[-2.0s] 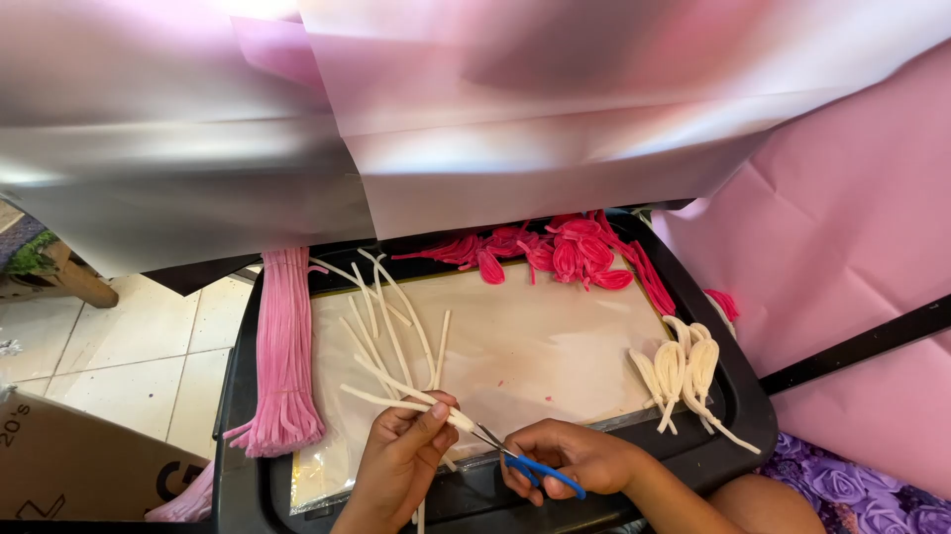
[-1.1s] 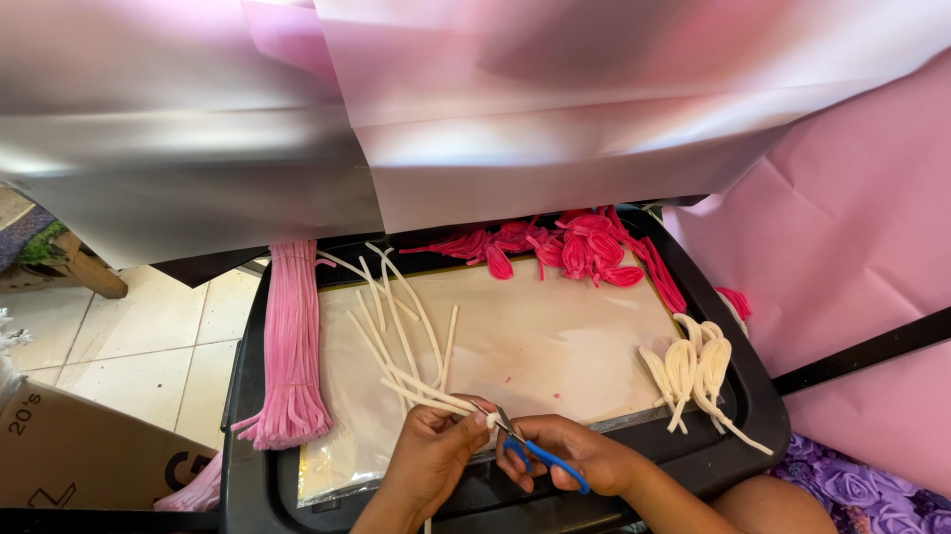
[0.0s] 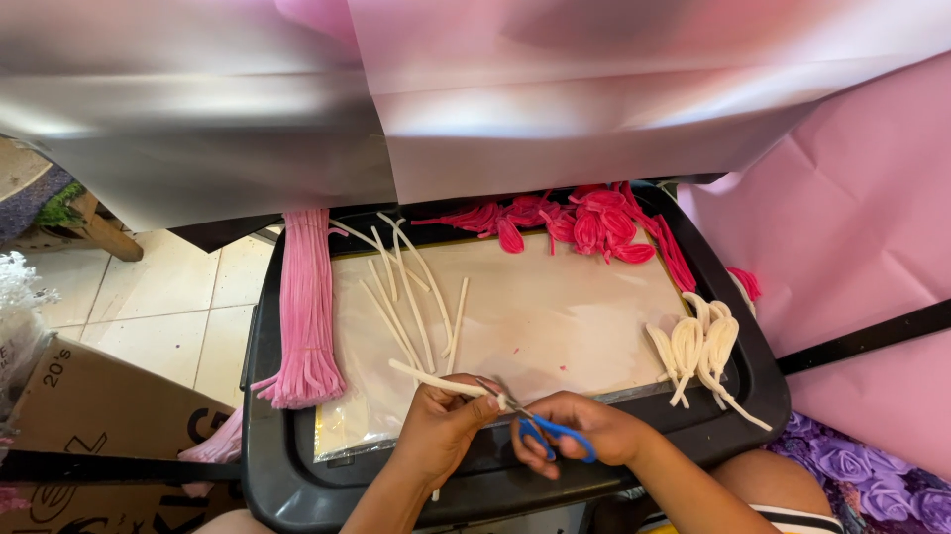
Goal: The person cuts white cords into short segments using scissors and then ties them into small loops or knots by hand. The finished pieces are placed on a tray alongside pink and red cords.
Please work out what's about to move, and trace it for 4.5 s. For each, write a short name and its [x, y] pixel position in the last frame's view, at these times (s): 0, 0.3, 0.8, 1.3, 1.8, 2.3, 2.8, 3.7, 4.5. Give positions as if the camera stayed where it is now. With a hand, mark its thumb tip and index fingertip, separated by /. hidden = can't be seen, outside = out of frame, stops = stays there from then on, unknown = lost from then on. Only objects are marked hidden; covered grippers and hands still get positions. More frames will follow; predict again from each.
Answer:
blue-handled scissors: [538, 426] [569, 398] [543, 419] [533, 433] [551, 433] stops
white fuzzy cord: [443, 383] [442, 375] [445, 365] [452, 366] [463, 368] [513, 398] [538, 409] [531, 405] [512, 388]
left hand: [500, 401]/[497, 395] [492, 386]/[494, 378] [482, 377]/[484, 373] [495, 387]/[492, 377] [501, 394]/[501, 384] [524, 421]/[524, 424] [516, 385]/[520, 369] [521, 386]/[532, 403] [510, 394]/[524, 406]
right hand: [564, 444]/[548, 454] [597, 421]/[575, 432] [565, 433]/[555, 408] [564, 443]/[537, 401] [559, 440]/[545, 408] [523, 386]/[526, 385] [538, 416]/[535, 399] [540, 370]/[534, 374] [509, 400]/[514, 381]

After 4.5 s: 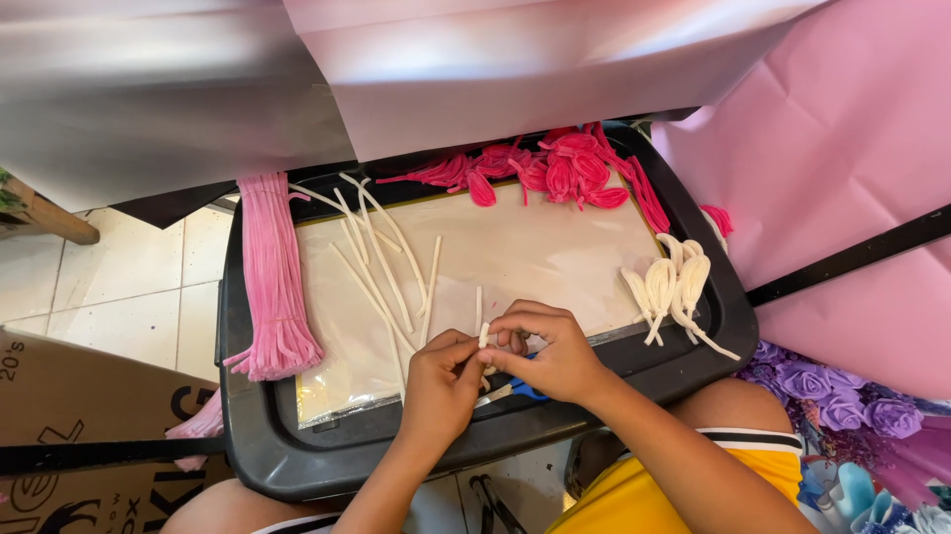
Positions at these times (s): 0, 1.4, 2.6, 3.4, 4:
white fuzzy cord: [484, 344] [488, 348] [489, 346] [487, 372] [513, 340]
left hand: [483, 350]/[498, 360] [491, 358]/[491, 366] [492, 347]/[497, 344] [497, 348]/[479, 379] [505, 346]/[501, 393]
right hand: [481, 356]/[485, 337] [489, 332]/[490, 342] [493, 344]/[492, 331] [505, 338]/[506, 347] [527, 315]/[526, 322]

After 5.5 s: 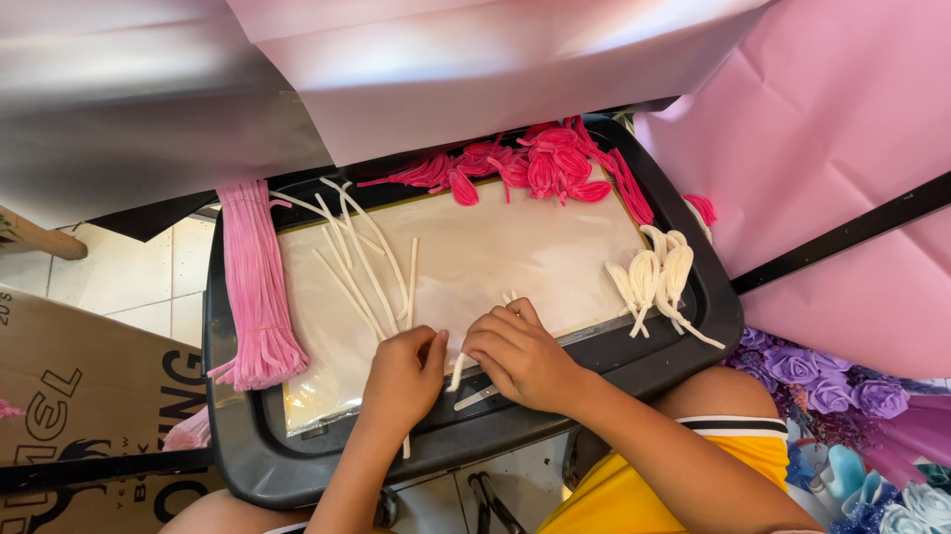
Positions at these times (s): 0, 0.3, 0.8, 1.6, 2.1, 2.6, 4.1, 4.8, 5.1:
white fuzzy cord: [459, 366] [466, 340] [476, 296] stops
white fuzzy cord: [410, 309] [412, 324] [436, 355] [443, 353] [436, 398] [508, 361] [504, 379] [463, 354] [485, 371]
left hand: [442, 335]/[445, 357] [413, 343]/[395, 345] [429, 330]/[436, 339] [438, 326]/[435, 336] [412, 309]/[447, 302] [482, 338]/[506, 330] [500, 352]/[511, 378] [465, 349]/[468, 341] [461, 345]/[463, 343]
right hand: [471, 351]/[464, 355] [481, 330]/[473, 317] [456, 384]/[440, 369] [441, 411]/[448, 407] [471, 369]/[460, 382] [482, 347]/[494, 364] [484, 321]/[482, 330] [468, 346]/[463, 349] [470, 354]/[459, 342]

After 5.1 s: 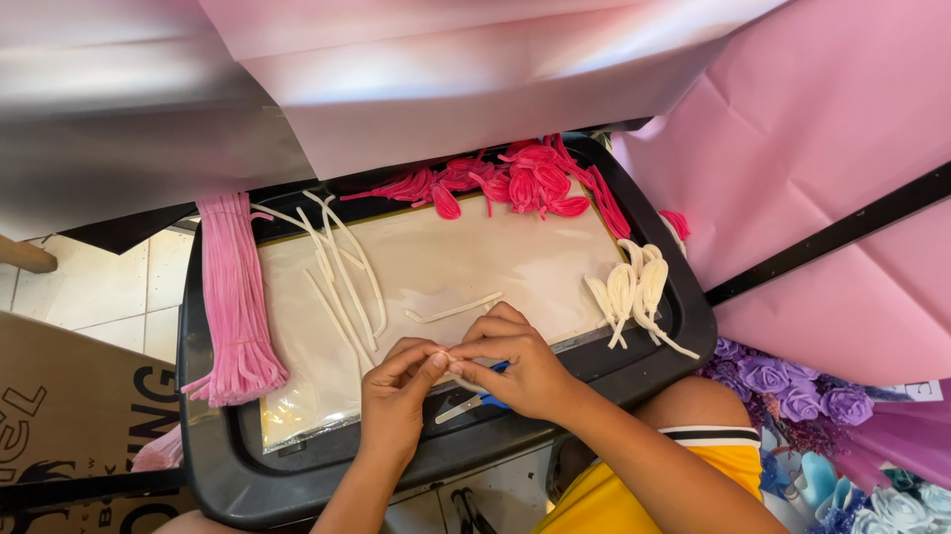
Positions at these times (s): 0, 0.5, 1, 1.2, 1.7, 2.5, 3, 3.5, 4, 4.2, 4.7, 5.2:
white fuzzy cord: [461, 380] [484, 394] [477, 388] [453, 368] [450, 352] [444, 350] [422, 340] [416, 336] [432, 332] [434, 327] [430, 330] [419, 346]
left hand: [443, 357]/[445, 355] [451, 358]/[458, 355] [438, 350]/[446, 351] [414, 341]/[421, 335] [429, 342]/[440, 329] [447, 352]/[458, 347] [411, 328]/[424, 330] [404, 322]/[417, 325] [432, 328]/[440, 328] [438, 337]/[451, 330] [435, 326]/[445, 324] [400, 317]/[409, 315]
right hand: [451, 367]/[441, 354] [454, 359]/[454, 389] [450, 362]/[460, 390] [450, 364]/[462, 390] [458, 357]/[475, 377] [453, 361]/[477, 389] [456, 362]/[473, 398] [451, 350]/[460, 384] [445, 356]/[457, 387] [451, 351]/[460, 389] [443, 361]/[453, 397] [439, 379]/[457, 406]

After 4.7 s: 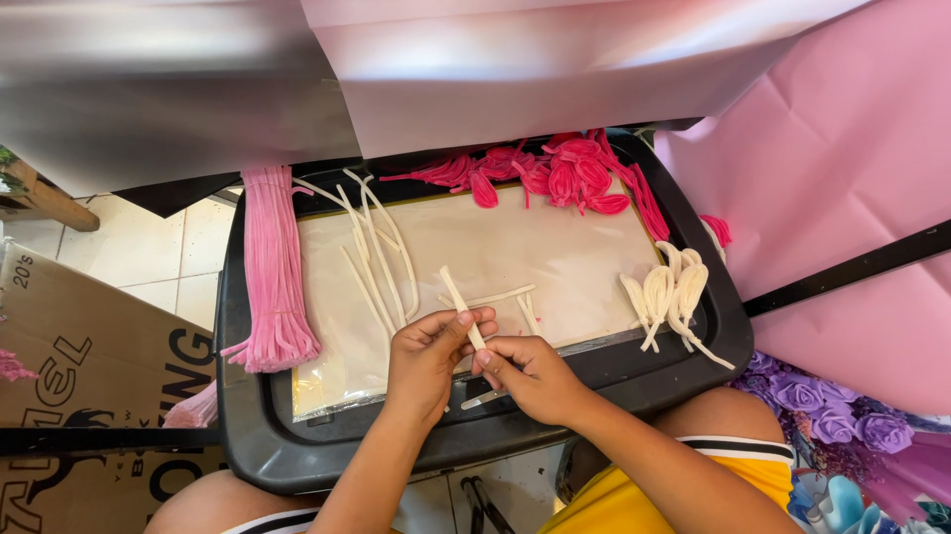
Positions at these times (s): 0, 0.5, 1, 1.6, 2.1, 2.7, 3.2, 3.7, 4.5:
white fuzzy cord: [467, 316] [453, 331] [443, 330] [441, 339] [430, 334] [438, 333] [492, 328] [476, 350] [476, 350]
white fuzzy cord: hidden hidden hidden hidden hidden [380, 256] [380, 256] [391, 280] [469, 326]
curved white fuzzy cord: [401, 243] [401, 243] [401, 243] [401, 243] [401, 243] [401, 243] [401, 243] [401, 243] [457, 265]
left hand: [473, 312]/[482, 311] [437, 300]/[445, 300] [420, 296]/[431, 296] [417, 296]/[429, 296] [403, 291]/[416, 291] [419, 295]/[425, 291] [403, 320]/[387, 298] [395, 316]/[397, 322] [439, 322]/[461, 324]
right hand: [478, 348]/[486, 384] [472, 365]/[487, 394] [472, 370]/[503, 398] [451, 399]/[496, 403] [456, 417]/[505, 404] [463, 384]/[487, 403] [538, 346]/[547, 350] [526, 335]/[528, 323] [484, 397]/[474, 390]

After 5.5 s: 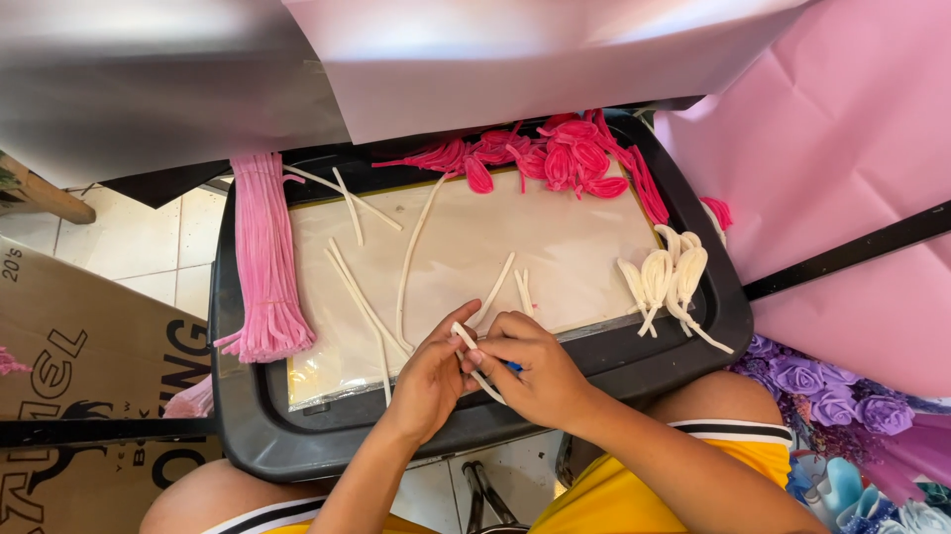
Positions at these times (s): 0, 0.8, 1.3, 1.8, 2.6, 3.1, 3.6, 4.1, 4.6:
white fuzzy cord: [475, 363] [464, 342] [438, 366] [481, 371] [468, 337] [468, 351] [457, 341] [438, 333] [543, 249]
left hand: [458, 344]/[476, 304] [460, 328]/[485, 306] [398, 301]/[419, 334] [454, 313]/[482, 331] [470, 320]/[500, 305] [472, 334]/[493, 354] [414, 297]/[441, 309] [389, 281]/[415, 285] [483, 360]/[476, 343]
right hand: [475, 351]/[469, 362] [472, 350]/[460, 351] [486, 331]/[468, 338] [475, 350]/[462, 356] [476, 345]/[455, 340] [474, 362]/[452, 361] [476, 358]/[487, 384] [479, 360]/[511, 396] [560, 271]/[577, 306]

